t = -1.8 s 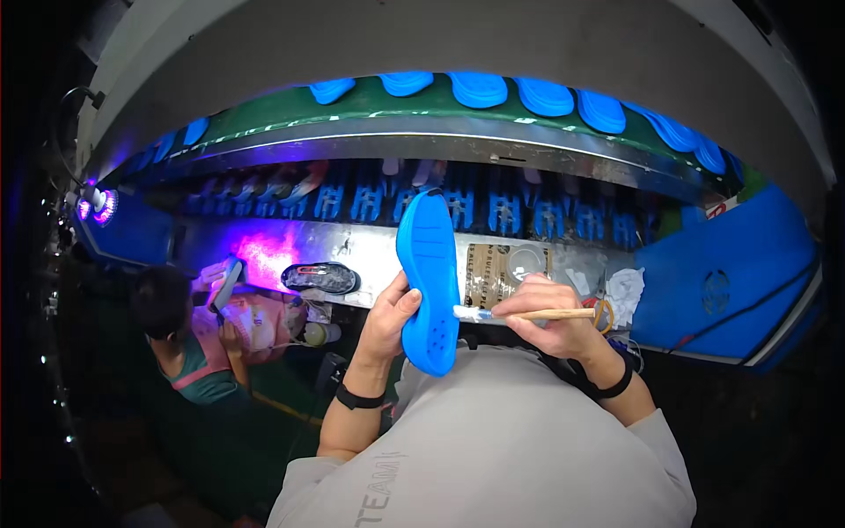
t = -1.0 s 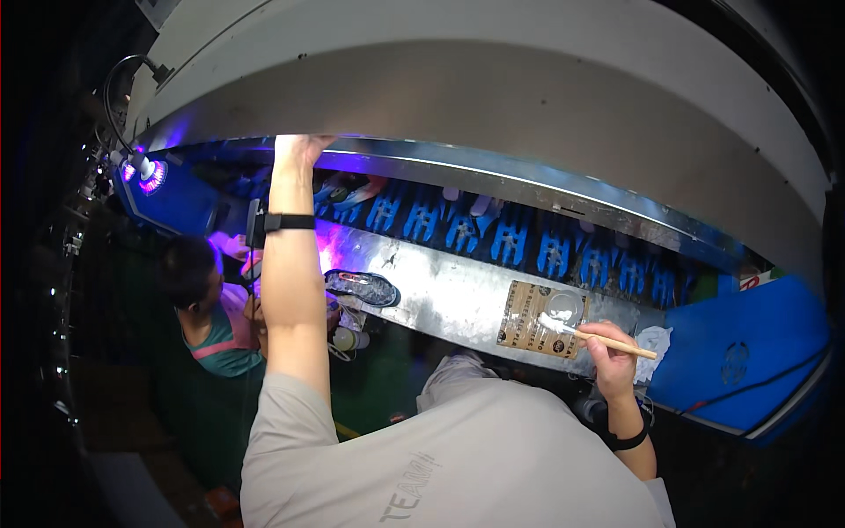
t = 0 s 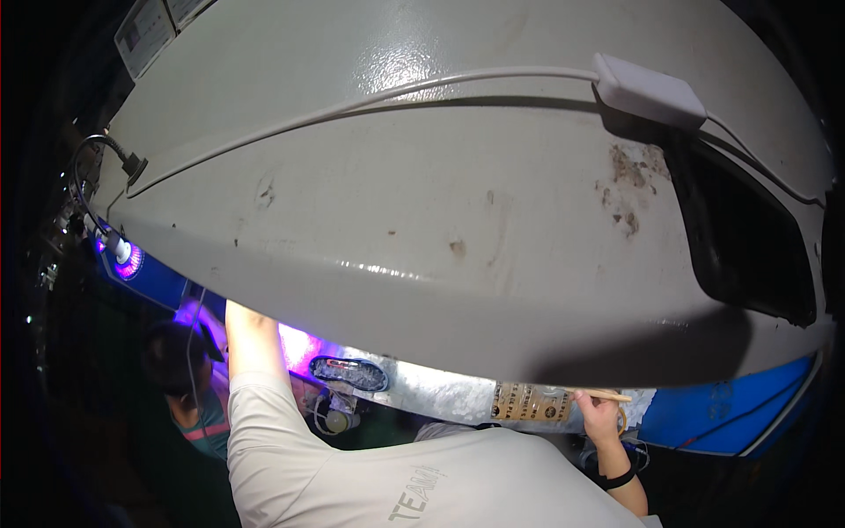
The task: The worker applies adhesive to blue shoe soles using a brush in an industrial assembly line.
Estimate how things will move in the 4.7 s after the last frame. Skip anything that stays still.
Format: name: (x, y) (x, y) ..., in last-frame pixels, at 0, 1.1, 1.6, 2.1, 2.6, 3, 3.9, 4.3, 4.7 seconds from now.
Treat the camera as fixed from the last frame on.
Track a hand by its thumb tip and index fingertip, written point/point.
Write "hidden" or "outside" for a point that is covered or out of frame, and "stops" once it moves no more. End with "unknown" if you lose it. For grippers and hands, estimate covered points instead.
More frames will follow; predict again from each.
blue shoe sole: hidden (334, 253) (368, 298) (469, 397) (499, 403) (492, 388) (435, 378) hidden hidden
wooden-handled brush: (594, 393) (580, 373) (574, 377) (581, 397) (577, 408) (580, 426) (592, 404) (584, 396) (590, 401)
left hand: (261, 238)/(270, 231) (315, 257)/(318, 261) (346, 330)/(382, 295) (467, 454)/(462, 387) (495, 462)/(490, 393) (492, 452)/(482, 379) (392, 409)/(448, 378) (264, 190)/(290, 173) (249, 183)/(266, 175)
right hand: (579, 393)/(577, 389) (578, 378)/(577, 375) (568, 381)/(566, 379) (573, 400)/(568, 390) (564, 411)/(560, 403) (564, 431)/(559, 425) (584, 406)/(578, 397) (576, 397)/(570, 390) (575, 401)/(572, 396)

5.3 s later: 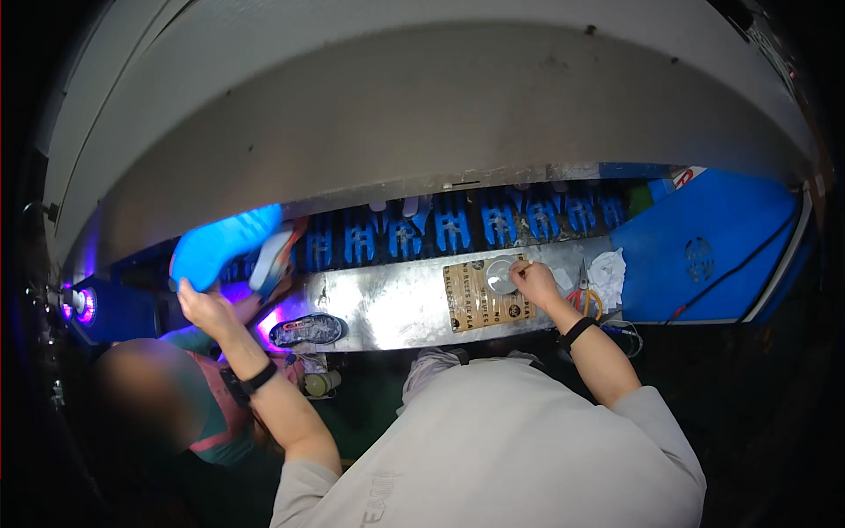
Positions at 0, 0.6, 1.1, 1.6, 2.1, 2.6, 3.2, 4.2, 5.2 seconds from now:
blue shoe sole: (224, 243) (411, 363) (425, 350) (386, 333) (404, 333) (394, 330) (382, 346) (339, 348) (402, 349)
wooden-handled brush: (519, 271) (537, 272) (504, 292) (503, 339) (492, 308) (504, 347) (495, 276) (531, 294) (457, 298)
left hand: (181, 279)/(188, 268) (393, 382)/(414, 346) (412, 372)/(429, 333) (375, 362)/(390, 318) (398, 367)/(404, 316) (386, 359)/(396, 315) (361, 363)/(405, 332) (328, 366)/(351, 342) (373, 353)/(425, 340)
right hand: (513, 273)/(514, 273) (529, 275)/(525, 270) (491, 302)/(482, 291) (489, 347)/(478, 341) (477, 319)/(467, 308) (489, 359)/(478, 353) (476, 289)/(466, 277) (523, 301)/(515, 287) (425, 342)/(440, 287)

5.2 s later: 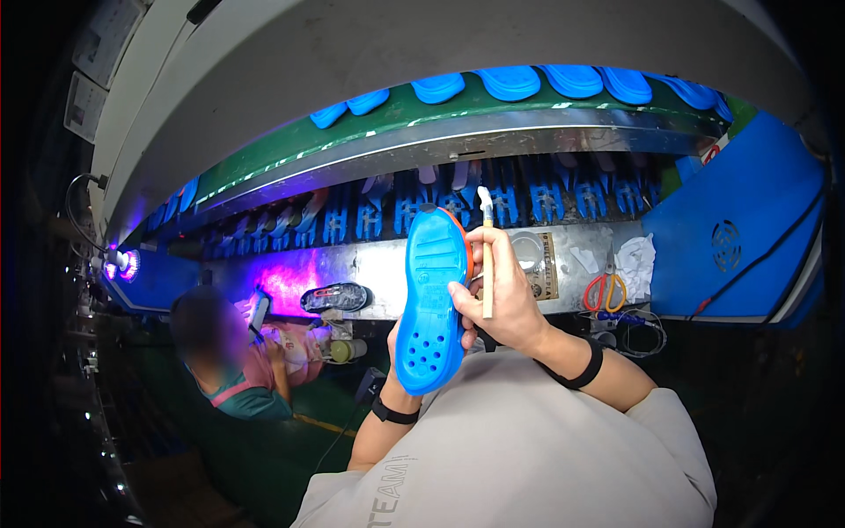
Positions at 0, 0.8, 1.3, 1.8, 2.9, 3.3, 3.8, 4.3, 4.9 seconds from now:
blue shoe sole: (433, 300) (423, 296) (434, 298) (426, 301) (354, 266) hidden hidden hidden hidden
wooden-handled brush: (487, 253) (495, 270) (454, 331) (523, 257) (554, 262) (518, 274) (499, 264) (533, 261) (523, 282)
red and orange scissors: (607, 286) (607, 286) (607, 286) (607, 286) (607, 286) (607, 286) (607, 286) (607, 286) (586, 283)
left hand: (406, 303)/(456, 294) (405, 303)/(442, 286) (407, 307)/(442, 288) (400, 313)/(438, 296) (317, 279)/(376, 268) (323, 192)/(346, 189) (492, 280)/(504, 281) (526, 281)/(538, 281) (517, 291)/(527, 297)
right hand: (454, 293)/(472, 242) (479, 293)/(478, 261) (450, 334)/(438, 326) (499, 281)/(507, 246) (529, 279)/(544, 242) (511, 290)/(508, 259) (503, 288)/(505, 249) (551, 243)/(549, 247) (578, 302)/(599, 278)

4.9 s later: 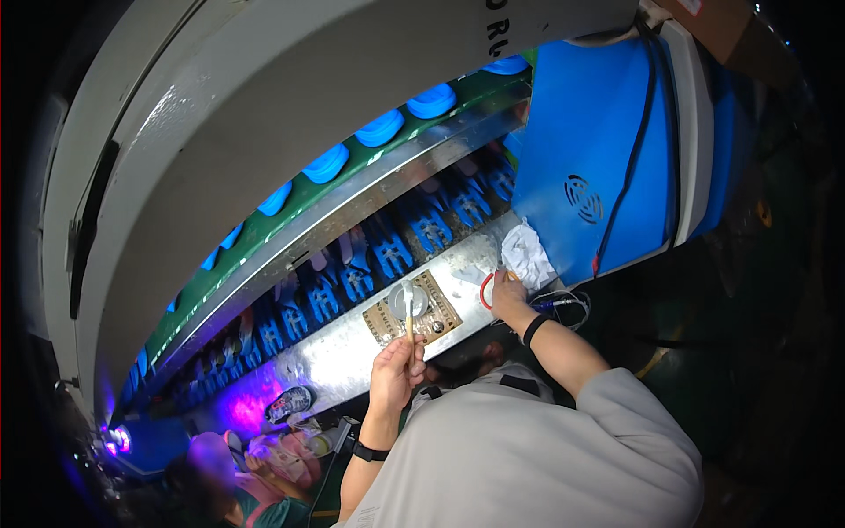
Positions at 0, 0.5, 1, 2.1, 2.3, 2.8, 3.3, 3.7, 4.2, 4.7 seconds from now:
wooden-handled brush: (409, 330) (402, 329) (397, 318) (417, 330) (400, 323) (377, 356) (377, 353) (376, 341) (385, 349) (385, 334)
red and orange scissors: (494, 286) (498, 279) (449, 344) (476, 269) (485, 265) (508, 249) (517, 258) stops
small white cloth piece: hidden hidden hidden hidden hidden hidden (471, 272) (471, 258) (466, 263) (413, 333)
left hand: (407, 340)/(421, 340) (398, 342)/(414, 338) (394, 328)/(411, 324) (425, 327)/(436, 327) (401, 328)/(413, 327) (379, 362)/(384, 356) (385, 361)/(395, 360) (382, 345)/(394, 345) (392, 357)/(403, 354) (399, 336)/(412, 331)
right hand: (496, 306)/(506, 275) (497, 287)/(509, 266) (447, 342)/(439, 336) (458, 255)/(463, 263) (469, 250)/(475, 256) (508, 271)/(509, 252) (477, 274)/(478, 267) (470, 264)/(471, 259) (471, 266)/(473, 261) (424, 335)/(423, 329)

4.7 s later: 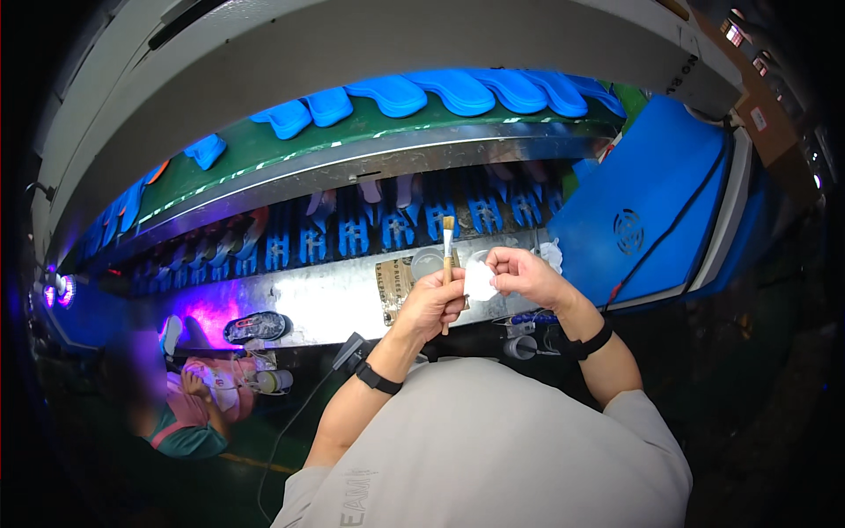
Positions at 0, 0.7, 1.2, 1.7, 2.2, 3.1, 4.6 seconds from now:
wooden-handled brush: (448, 273) (360, 307) (302, 324) (305, 344) (331, 355) (346, 357) (351, 364)
small white cloth piece: (478, 280) (390, 308) (328, 320) (334, 339) (337, 358) (337, 328) (326, 320)
left hand: (464, 277)/(472, 279) (385, 311)/(383, 315) (321, 322)/(315, 327) (325, 341)/(322, 345) (330, 357)/(339, 347) (342, 347)/(356, 342) (335, 338)/(356, 344)
right hand: (491, 284)/(490, 279) (397, 300)/(395, 299) (329, 307)/(332, 308) (333, 332)/(338, 332) (347, 359)/(341, 355) (322, 319)/(325, 317) (328, 326)/(328, 318)

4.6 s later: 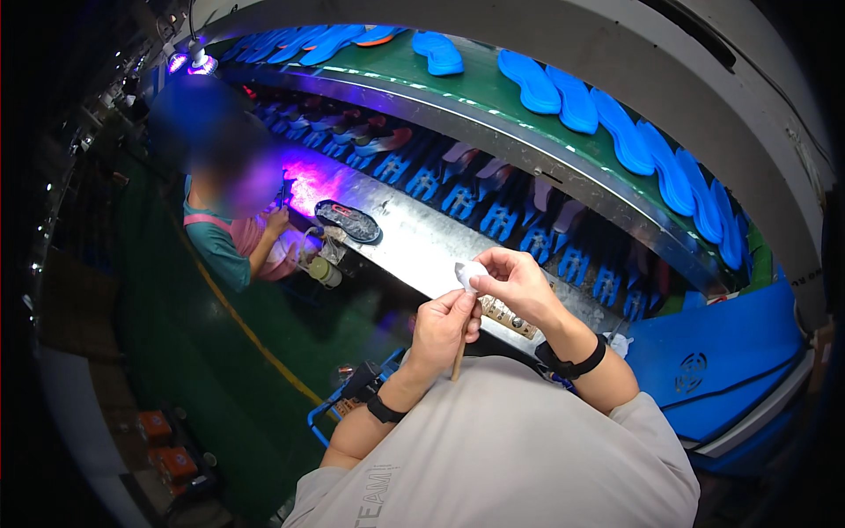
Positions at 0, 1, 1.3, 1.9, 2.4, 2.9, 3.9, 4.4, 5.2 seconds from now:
wooden-handled brush: (463, 325) (447, 328) (443, 327) (435, 323) (432, 319) (431, 319) (428, 319) (420, 323) (427, 317)
small white cloth piece: (471, 275) (453, 282) (444, 281) (437, 278) (437, 276) (438, 275) (431, 275) (417, 277) (428, 278)
left hand: (469, 295)/(480, 311) (443, 283)/(454, 290) (420, 276)/(424, 272) (432, 282)/(438, 278) (431, 280)/(433, 275) (424, 283)/(430, 274) (423, 281)/(424, 269) (409, 286)/(413, 277) (427, 271)/(432, 265)
right hand: (472, 281)/(472, 274) (451, 288)/(447, 274) (442, 287)/(445, 280) (441, 286)/(444, 274) (448, 263)/(450, 263) (450, 267)/(446, 270) (434, 285)/(434, 282) (425, 286)/(427, 282) (784, 91)/(788, 101)

